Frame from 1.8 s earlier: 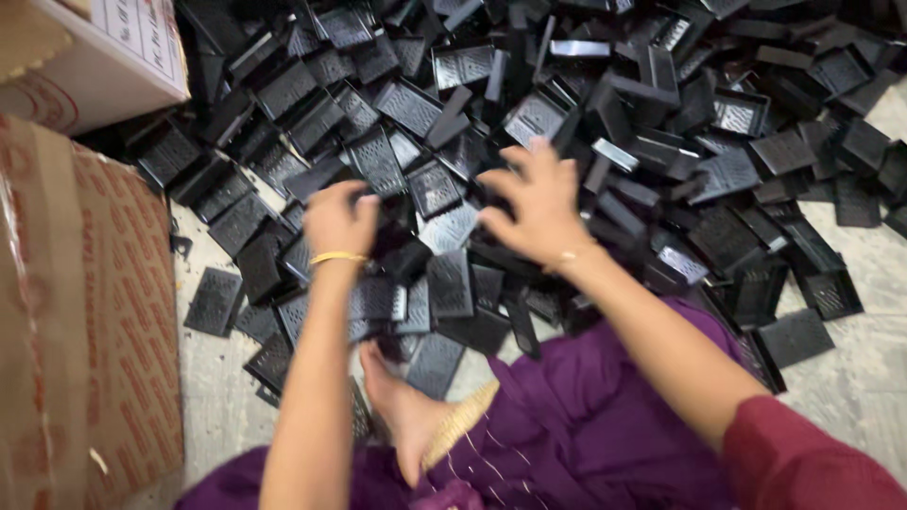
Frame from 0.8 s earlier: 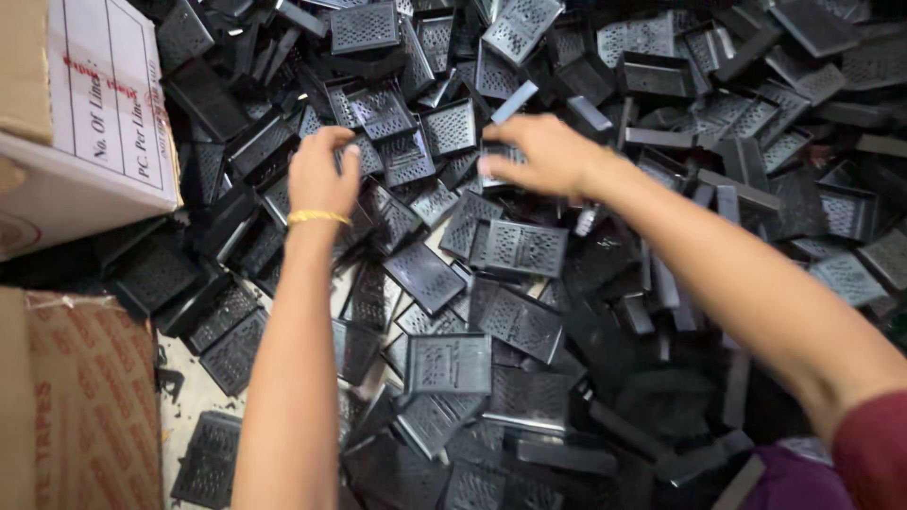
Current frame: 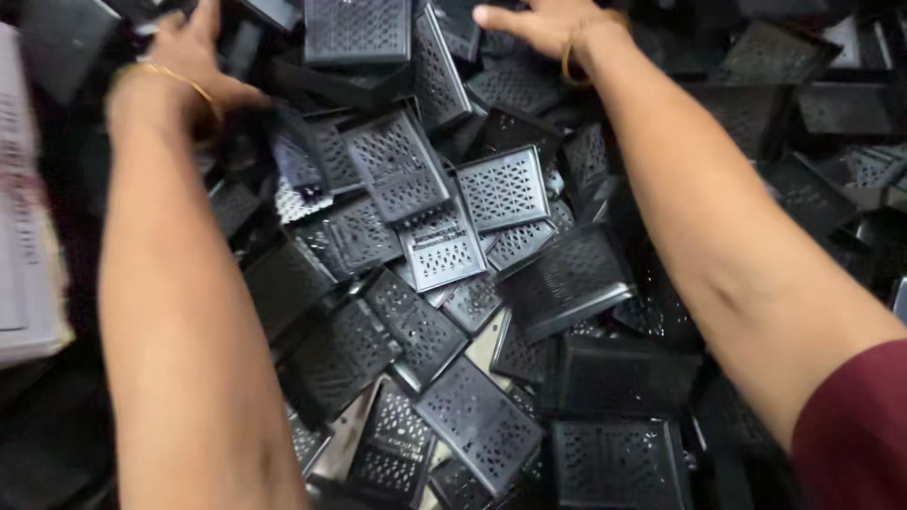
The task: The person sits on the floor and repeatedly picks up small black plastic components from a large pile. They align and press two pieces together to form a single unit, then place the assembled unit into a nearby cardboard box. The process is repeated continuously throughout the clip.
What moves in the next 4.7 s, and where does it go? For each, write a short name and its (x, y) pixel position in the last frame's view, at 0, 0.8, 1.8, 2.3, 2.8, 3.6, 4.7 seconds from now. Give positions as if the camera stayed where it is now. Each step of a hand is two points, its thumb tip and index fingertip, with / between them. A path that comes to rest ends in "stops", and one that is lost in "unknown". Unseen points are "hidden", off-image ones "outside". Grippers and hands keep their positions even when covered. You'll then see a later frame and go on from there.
heap of black plastic parts: (397, 156) (423, 259) outside (350, 429) (345, 397) outside outside
left hand: (275, 110)/outside (380, 302)/(393, 236) outside (230, 442)/(192, 403) (249, 442)/(215, 392) outside outside

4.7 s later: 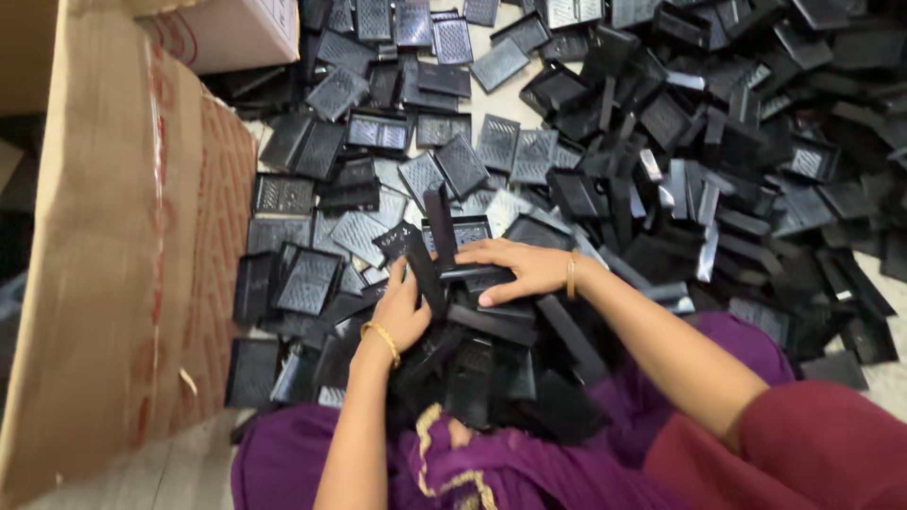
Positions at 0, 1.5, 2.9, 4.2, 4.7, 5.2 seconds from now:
heap of black plastic parts: (461, 305) (456, 357) stops
black perforated plastic case: hidden (511, 310) (503, 388) (505, 399) (428, 381) hidden
left hand: (426, 300)/(427, 257) (457, 299)/(449, 257) (509, 446)/(478, 320) (446, 368)/(460, 367) (371, 386)/(366, 373) unknown
right hand: (485, 305)/(456, 259) (515, 344)/(522, 281) (519, 441)/(510, 348) (508, 434)/(504, 357) (515, 414)/(518, 367) (516, 359)/(497, 339)

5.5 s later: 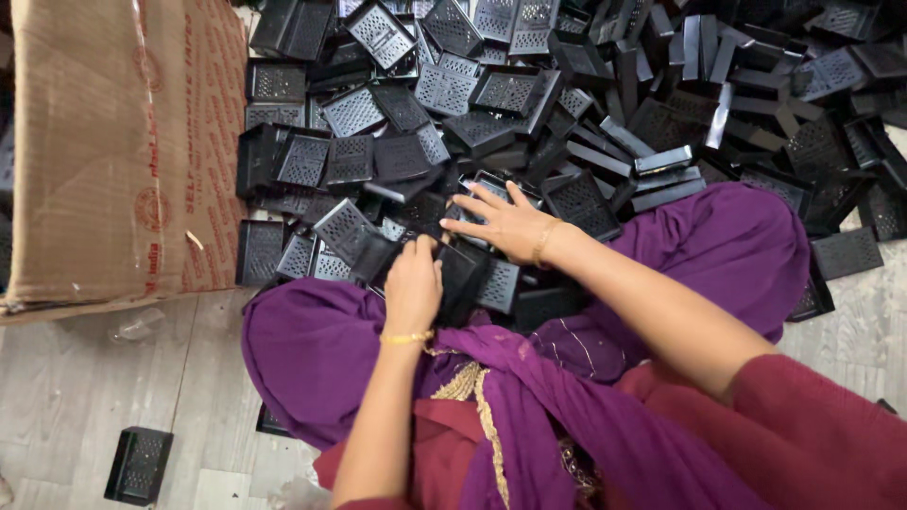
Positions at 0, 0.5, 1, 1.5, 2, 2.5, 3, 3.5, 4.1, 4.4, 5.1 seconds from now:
black perforated plastic case: (482, 213) (566, 190) (489, 210) (493, 220) (490, 236) (485, 224) (514, 267) outside hidden hidden hidden
black perforated plastic case: hidden hidden hidden hidden hidden hidden hidden hidden (457, 182) (432, 201) (445, 213)
left hand: (433, 264)/(426, 251) (420, 204)/(393, 177) (497, 266)/(483, 213) (503, 264)/(494, 215) (493, 257)/(497, 233) (481, 237)/(507, 235) (474, 288)/(468, 251) outside (382, 226)/(375, 178) (424, 195)/(417, 161) (416, 201)/(429, 162)
right hand: (504, 244)/(446, 220) (579, 182)/(600, 152) (512, 237)/(509, 195) (518, 246)/(506, 204) (518, 265)/(502, 220) (529, 265)/(524, 222) (549, 273)/(534, 243) (499, 218)/(488, 200) (475, 181)/(473, 163) (444, 222)/(460, 207) (449, 248)/(453, 171)

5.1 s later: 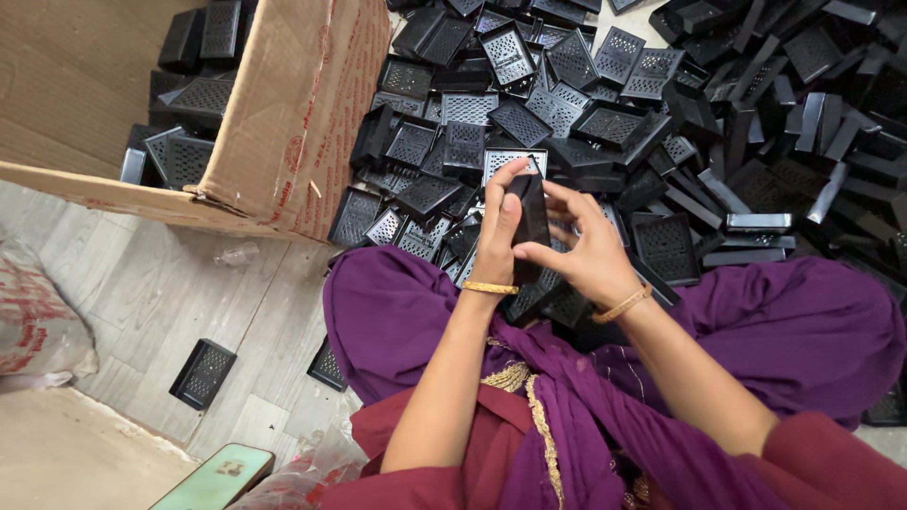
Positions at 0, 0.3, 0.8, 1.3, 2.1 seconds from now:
black perforated plastic case: (529, 220) (527, 239) (527, 258) (525, 241) hidden
left hand: (509, 201)/(527, 172) (520, 210)/(540, 194) (510, 211)/(521, 222) (474, 202)/(486, 208) (473, 234)/(462, 210)
right hand: (523, 253)/(544, 185) (528, 266)/(538, 205) (527, 278)/(526, 224) (525, 261)/(529, 228) (534, 186)/(539, 165)

